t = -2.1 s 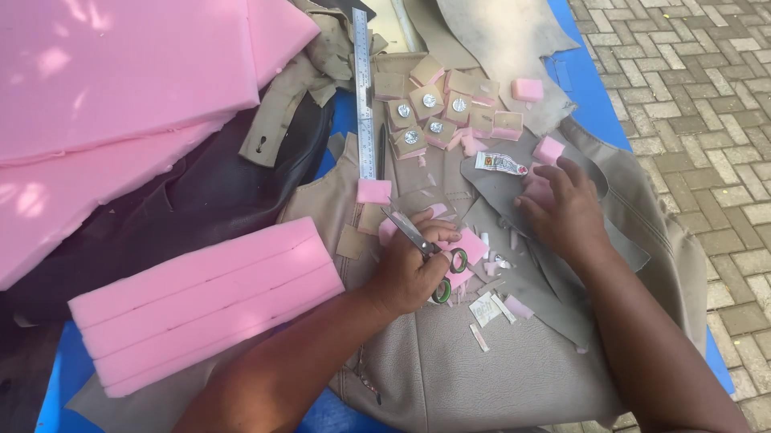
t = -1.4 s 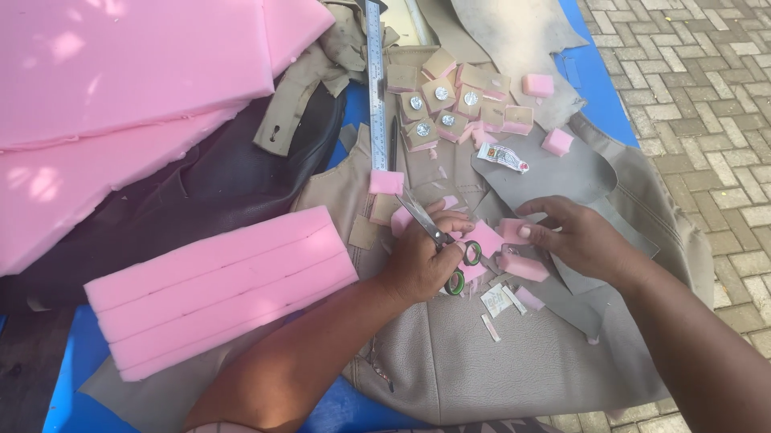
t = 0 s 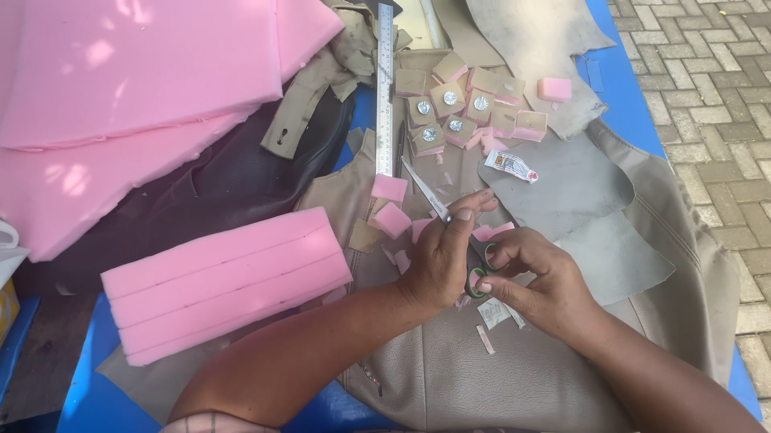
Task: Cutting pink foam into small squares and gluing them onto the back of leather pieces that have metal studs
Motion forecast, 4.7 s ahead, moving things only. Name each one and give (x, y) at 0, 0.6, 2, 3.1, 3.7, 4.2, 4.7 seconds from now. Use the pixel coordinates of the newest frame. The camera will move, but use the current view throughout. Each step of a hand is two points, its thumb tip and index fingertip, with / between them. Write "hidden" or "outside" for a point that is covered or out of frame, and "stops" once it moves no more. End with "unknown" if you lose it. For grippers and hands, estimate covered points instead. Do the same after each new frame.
green and black scissors: (455, 229) (477, 225) (466, 234) (465, 243) (487, 235) (464, 244) (465, 245)
small pink foam block: hidden hidden (422, 214) (430, 222) (432, 226) (424, 216) (422, 219)
left hand: (462, 214)/(488, 194) (486, 236)/(482, 200) (431, 217)/(430, 196) (437, 231)/(440, 206) (429, 235)/(432, 213) (431, 227)/(430, 206) (430, 224)/(429, 204)
right hand: (479, 281)/(493, 266) (488, 270)/(503, 255) (481, 292)/(495, 273) (473, 300)/(498, 278) (486, 287)/(500, 273) (484, 299)/(503, 269) (489, 283)/(510, 275)

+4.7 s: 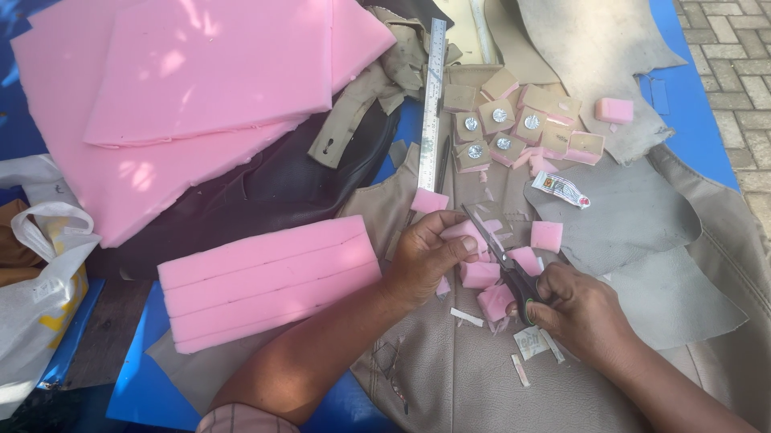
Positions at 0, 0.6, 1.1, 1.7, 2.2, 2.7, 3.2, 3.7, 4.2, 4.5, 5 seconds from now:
green and black scissors: (506, 265) (525, 250) (507, 260) (507, 258) (555, 236) (563, 225) (535, 266) (523, 232) (535, 267) (528, 278) (509, 265)
small pink foam block: (525, 260) (525, 260) (525, 260) (525, 260) (525, 260) (525, 260) (525, 260) (525, 260) (522, 256) (521, 255) (473, 240)
left hand: (473, 242)/(472, 221) (467, 236)/(453, 222) (466, 234)/(460, 207) (465, 234)/(462, 209) (476, 246)/(477, 202) (467, 234)/(468, 205) (502, 294)/(519, 291) (512, 299)/(523, 301) (524, 298)/(515, 255) (500, 289)/(513, 253) (468, 255)/(477, 220)
right hand: (529, 307)/(554, 302) (524, 307)/(547, 292) (514, 319)/(540, 293) (531, 304)/(552, 304) (579, 292)/(592, 261) (600, 275)/(606, 248) (579, 305)/(579, 267) (556, 255)/(567, 226) (546, 299)/(567, 270) (523, 314)/(542, 280) (524, 318)/(544, 292)

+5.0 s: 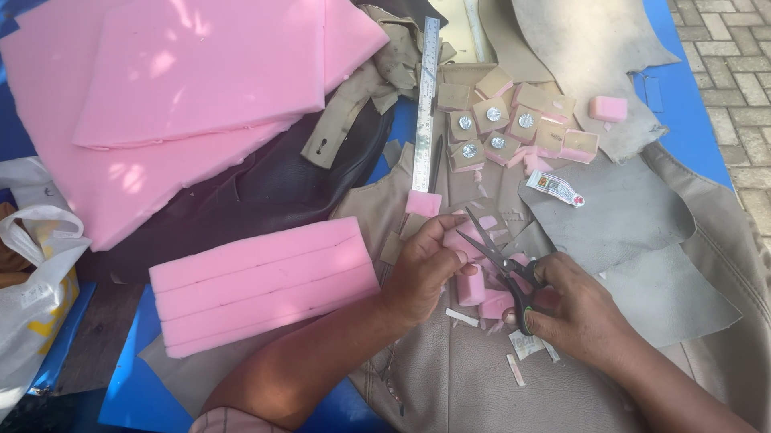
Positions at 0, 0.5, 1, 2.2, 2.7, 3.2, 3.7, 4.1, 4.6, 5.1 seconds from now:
green and black scissors: (504, 265) (502, 262) (500, 267) (500, 266) (516, 258) (503, 261) (506, 267) (505, 267) (519, 262) (561, 223)
small pink foam block: (465, 241) (457, 235) (453, 234) (452, 233) (453, 223) (456, 229) (455, 230) (464, 238) (454, 240) (458, 245)
left hand: (462, 255)/(470, 220) (471, 248)/(466, 226) (470, 250)/(466, 221) (471, 246)/(466, 220) (457, 230)/(449, 194) (468, 242)/(459, 208) (469, 244)/(465, 209) (476, 250)/(473, 213) (453, 250)/(466, 219) (469, 241)/(465, 205)
right hand: (519, 318)/(538, 291) (511, 318)/(533, 290) (512, 317)/(535, 288) (512, 315)/(534, 290) (517, 312)/(547, 287) (510, 319)/(538, 289) (510, 317)/(552, 302) (511, 317)/(550, 304) (510, 316)/(543, 300) (552, 273)/(567, 257)

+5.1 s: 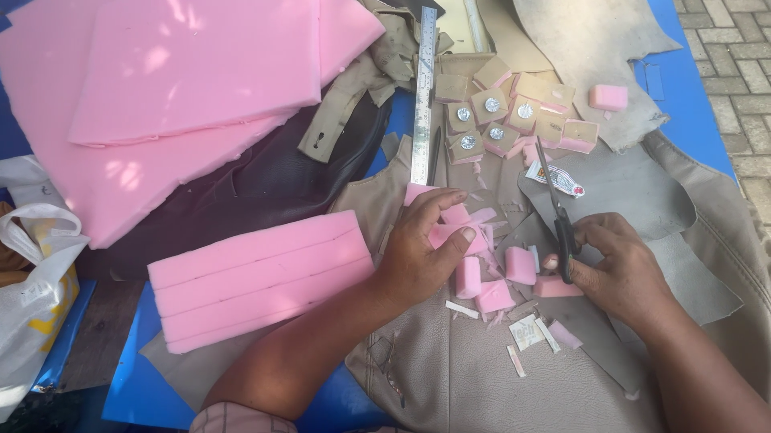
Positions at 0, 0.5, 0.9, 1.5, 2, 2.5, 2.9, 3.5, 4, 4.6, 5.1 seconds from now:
green and black scissors: (560, 214) (491, 315) (590, 200) (566, 205) stops
small pink foam block: (455, 237) hidden hidden hidden hidden (435, 266) stops
small pink foam block: (520, 266) (520, 266) (520, 266) (511, 276) (474, 267) (474, 267) (474, 267) hidden hidden hidden hidden
small pink foam block: (418, 194) (418, 194) (418, 194) (418, 194) (414, 192) (413, 190) (424, 143) stops
small pink foam block: hidden (384, 222) (384, 222) (384, 222) (384, 222) (384, 222) (384, 222) (384, 222) (400, 206) (412, 188) (412, 188)
taupe leather strip: hidden hidden hidden hidden hidden (478, 212) (464, 228) (477, 251) (471, 239) stops
small leather square with white backing: hidden (396, 247) hidden hidden hidden hidden hidden hidden hidden hidden (452, 228)
left hand: (467, 233)/(463, 197) (528, 322)/(511, 306) (490, 291)/(482, 219) (464, 260)/(476, 241) (453, 235)/(463, 218) (411, 196)/(418, 185) (481, 250)/(472, 193) (467, 233)/(464, 237) (406, 247)/(411, 246) (404, 222)/(412, 224) (440, 228)/(457, 202)
right hand: (551, 265)/(566, 248) (507, 339)/(516, 326) (609, 240)/(618, 244) (502, 292)/(501, 252) (533, 215)/(525, 204) (500, 196)/(500, 192) (523, 204)/(522, 200) (531, 251)/(528, 249) (548, 233)/(549, 215) (557, 233)/(556, 221) (562, 202)/(565, 174)

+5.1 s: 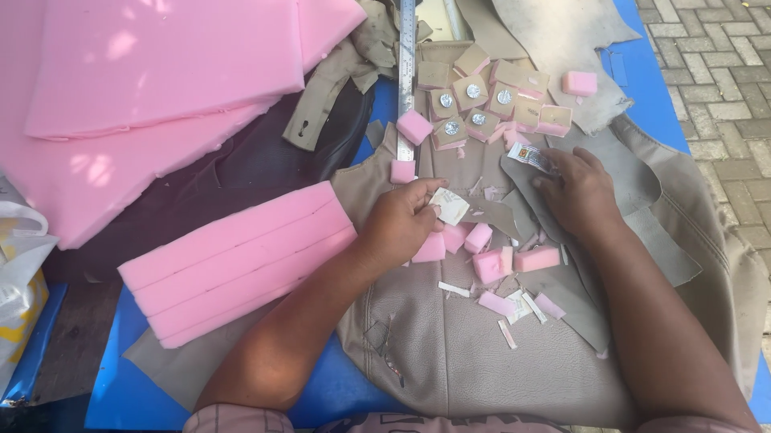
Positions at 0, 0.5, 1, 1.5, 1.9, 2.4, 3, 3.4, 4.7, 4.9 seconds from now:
glue tube: (530, 156) (565, 182) (577, 210) (551, 225) (541, 218) (553, 240) (497, 227) (503, 233) (498, 230) (489, 230)
small pink foam block: (429, 248) (451, 235) (456, 223) (487, 252) (478, 251) (472, 256) (470, 262) (470, 267) (466, 255) (466, 255)
small leather square with white backing: (449, 206) (469, 287) stops
left hand: (432, 210)/(447, 185) (443, 246)/(457, 214) (458, 236)/(464, 178) (506, 260)/(508, 237) (502, 254)/(500, 241) (490, 255)/(495, 260) (506, 263)/(490, 274) (492, 258)/(471, 270) (481, 249)/(471, 256) (480, 249)/(466, 262)
right hand: (543, 182)/(545, 155) (555, 173)/(554, 181) (552, 215)/(556, 206) (527, 248)/(535, 219) (519, 246)/(527, 218) (532, 258)/(555, 237) (539, 247)/(537, 239) (509, 269)/(511, 266) (499, 249)/(492, 253) (501, 243)/(498, 259)

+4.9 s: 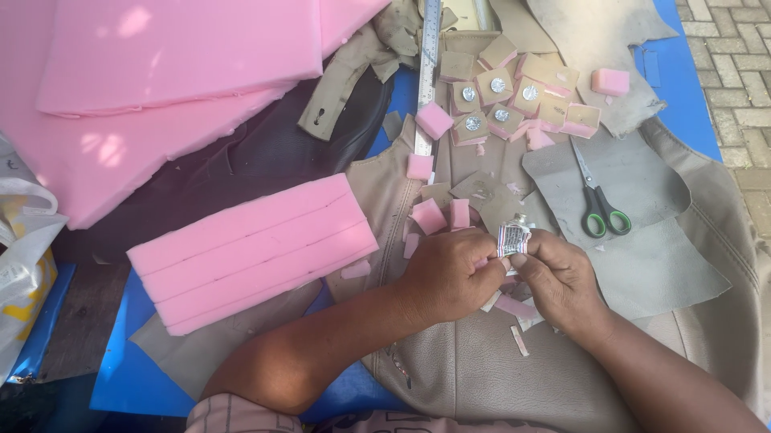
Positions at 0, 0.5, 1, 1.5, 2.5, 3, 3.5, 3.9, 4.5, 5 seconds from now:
glue tube: (513, 241) (518, 260) (519, 265) (520, 266) (546, 274) (538, 280) (546, 270) (540, 263) (553, 241) (515, 278)
small pink foam block: (481, 260) (481, 260) (482, 260) (495, 258) (523, 254) (530, 259) (520, 246) (515, 240) stops
left hand: (495, 255)/(480, 268) (498, 253)/(491, 267) (509, 256)/(510, 236) (506, 262)/(502, 269) (512, 275)/(530, 225) (503, 271)/(534, 235) (494, 262)/(522, 223) (497, 255)/(519, 216) stops
right hand: (518, 249)/(513, 265) (524, 263)/(511, 273) (522, 254)/(520, 274) (526, 269)/(530, 271) (557, 278)/(566, 280) (549, 281)/(555, 280) (551, 271)/(558, 265) (542, 263)/(551, 257) (557, 241)/(568, 234) (519, 277)/(519, 269)

